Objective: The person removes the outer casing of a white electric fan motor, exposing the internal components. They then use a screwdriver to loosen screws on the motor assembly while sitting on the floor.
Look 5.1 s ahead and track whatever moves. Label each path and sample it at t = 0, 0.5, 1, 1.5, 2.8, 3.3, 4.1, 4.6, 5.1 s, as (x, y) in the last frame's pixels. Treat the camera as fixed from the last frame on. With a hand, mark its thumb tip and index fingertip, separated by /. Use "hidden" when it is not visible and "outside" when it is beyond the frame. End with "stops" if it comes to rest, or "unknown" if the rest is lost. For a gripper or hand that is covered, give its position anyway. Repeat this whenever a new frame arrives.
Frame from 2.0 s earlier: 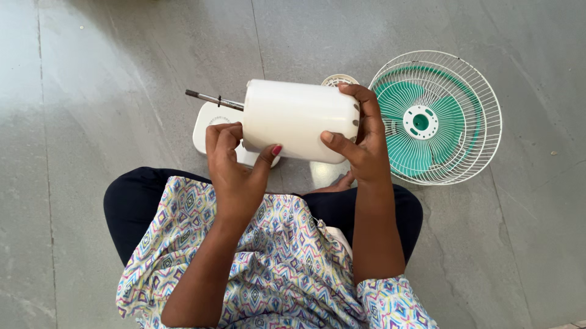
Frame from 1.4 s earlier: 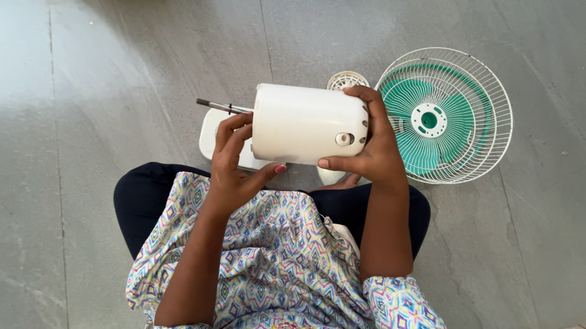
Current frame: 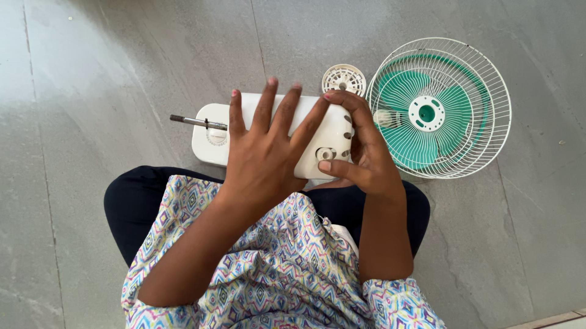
white plastic motor casing: (298, 136) (288, 140) (286, 144) (285, 142) (280, 143) (283, 130) (260, 142) (225, 135) (223, 85)
fan motor on white stand: (218, 133) (214, 133) (211, 141) (212, 138) (209, 145) (210, 126) (184, 130) (144, 111) (245, 153)
left hand: (299, 174)/(323, 98) (310, 162)/(317, 107) (310, 168)/(315, 109) (309, 162)/(310, 106) (313, 173)/(316, 132) (311, 172)/(313, 154) (279, 181)/(273, 173) (250, 169)/(231, 155) (223, 117)/(184, 59)
right hand: (324, 170)/(331, 98) (319, 164)/(328, 103) (313, 165)/(326, 112) (311, 163)/(323, 108) (297, 189)/(321, 103) (299, 174)/(331, 102) (268, 190)/(322, 129) (294, 204)/(322, 130) (267, 129)/(277, 97)

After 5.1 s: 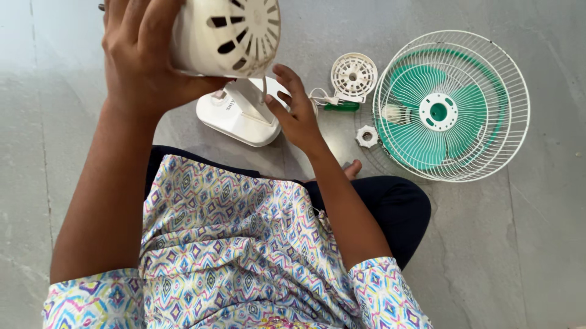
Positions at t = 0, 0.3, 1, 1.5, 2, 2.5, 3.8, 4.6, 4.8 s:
white plastic motor casing: (220, 32) (234, 27) (289, 45) (289, 46) (293, 56) (297, 63) (299, 78) (272, 82) (264, 84)
fan motor on white stand: (240, 105) (246, 103) (271, 120) (271, 119) (243, 100) (224, 74) (225, 94) (204, 81) (192, 78)
left hand: (221, 70)/outside (232, 66)/outside (291, 90)/(309, 37) (296, 96)/(317, 47) (248, 97)/(224, 69) (252, 105)/(246, 94) (227, 87)/(241, 83) (201, 90)/(192, 76) (196, 109)/(149, 96)
right hand: (267, 98)/(278, 66) (282, 86)/(278, 57) (298, 103)/(352, 37) (285, 103)/(362, 39) (292, 113)/(363, 36) (298, 110)/(349, 38) (311, 102)/(342, 33) (293, 129)/(322, 39) (287, 134)/(309, 40)

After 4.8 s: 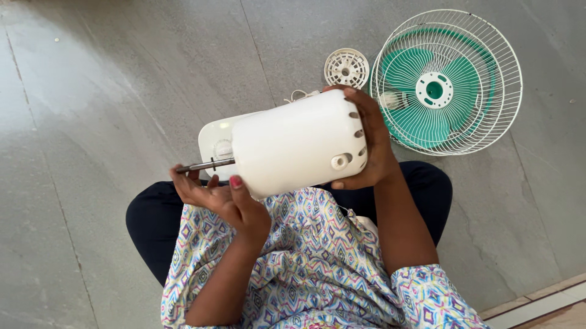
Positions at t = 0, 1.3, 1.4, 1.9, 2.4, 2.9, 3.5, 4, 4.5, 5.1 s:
white plastic motor casing: (300, 143) (322, 174) (325, 178) (330, 178) (347, 171) (366, 168) (371, 171) (454, 133) (450, 78) (472, 67)
fan motor on white stand: (224, 151) (239, 170) (241, 172) (246, 175) (260, 176) (264, 166) (279, 173) (295, 169) (309, 172) (305, 167)
left hand: (229, 175)/(175, 169) (354, 222)/(333, 193) (351, 227)/(335, 197) (337, 195)/(341, 173) (356, 167)/(385, 140) (373, 202)/(357, 155) (305, 205)/(259, 143) (307, 190)/(270, 142) (328, 203)/(297, 165) (349, 198)/(340, 178)
right hand: (331, 187)/(347, 93) (333, 203)/(366, 124) (337, 207)/(366, 127) (345, 212)/(368, 129) (369, 209)/(387, 107) (382, 207)/(409, 106) (390, 214)/(427, 117) (461, 160)/(520, 82) (459, 88)/(503, 71) (464, 80)/(534, 75)

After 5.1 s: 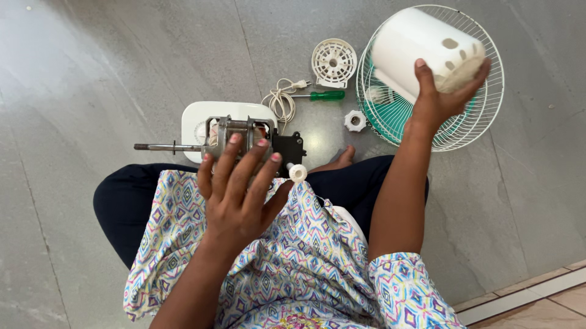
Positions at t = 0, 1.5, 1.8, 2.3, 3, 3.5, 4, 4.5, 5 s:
white plastic motor casing: (426, 55) (392, 81) stops
fan motor on white stand: (240, 144) (246, 137) (241, 138) (236, 135) (229, 139) (248, 123) (238, 122) (255, 104) (278, 114)
left hand: (288, 179)/(275, 157) (234, 173)/(217, 150) (264, 176)/(262, 166) (262, 161)/(255, 149) (263, 151)/(251, 137) (266, 144)/(250, 131) (254, 143)/(247, 131) (266, 144)/(257, 118) (277, 145)/(271, 117)
right hand: (419, 68)/(486, 65) (332, 95)/(339, 70) (282, 181)/(264, 118) (265, 165)/(265, 109) (262, 138)/(254, 108) (268, 155)/(263, 116) (263, 135)/(256, 114) (282, 122)/(285, 112) (303, 96)/(299, 94)

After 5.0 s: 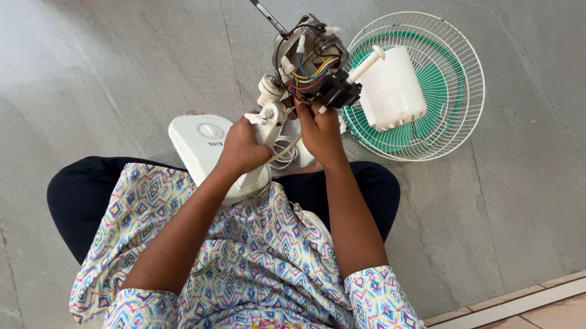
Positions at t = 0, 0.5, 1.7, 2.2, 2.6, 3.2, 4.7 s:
fan motor on white stand: (270, 114) (264, 115) (236, 107) (224, 108) (221, 107) (221, 107) (210, 112)
left hand: (266, 146)/(263, 117) (274, 142)/(256, 134) (239, 126)/(231, 113) (223, 129)/(215, 118) (221, 134)/(217, 124) (211, 126)/(210, 121) (208, 122)/(207, 111)
right hand: (297, 99)/(292, 96) (297, 100)/(290, 93) (281, 104)/(274, 99) (262, 107)/(252, 109) (261, 109)/(252, 109) (256, 115)/(251, 112) (251, 166)/(259, 144)

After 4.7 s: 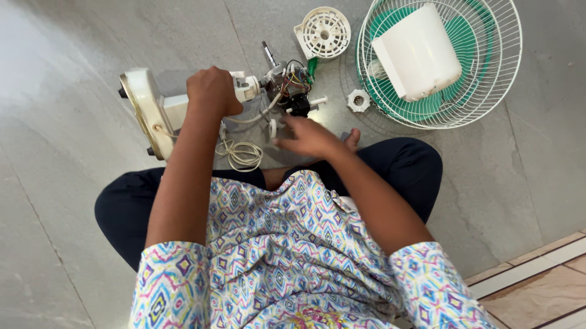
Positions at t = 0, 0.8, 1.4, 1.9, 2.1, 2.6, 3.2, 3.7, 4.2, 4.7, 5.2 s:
fan motor on white stand: (229, 94) (222, 97) (216, 108) (209, 111) (203, 112) (208, 102) (208, 102) (208, 102) (208, 102) (208, 102) (224, 115)
green-handled screwdriver: (311, 71) (320, 82) (325, 111) (322, 121) (325, 125) (357, 123) (338, 100) (330, 90) (335, 106) (331, 115) (328, 116)
left hand: (227, 106)/(224, 96) (232, 110)/(224, 95) (228, 115)/(221, 96) (236, 118)/(223, 99) (234, 113)/(229, 98) (308, 143)/(291, 146) (287, 160)/(273, 162) (282, 144)/(279, 145) (280, 131)/(275, 116) (279, 124)/(269, 97) (260, 122)/(251, 100)
right hand: (276, 144)/(281, 121) (326, 90)/(318, 75) (337, 106)/(334, 101) (327, 127)/(329, 115) (332, 131)/(336, 121) (361, 133)/(383, 119) (304, 80)/(319, 69) (330, 94)/(339, 87) (337, 112)/(343, 106) (331, 122)/(338, 117) (330, 119)/(331, 122)

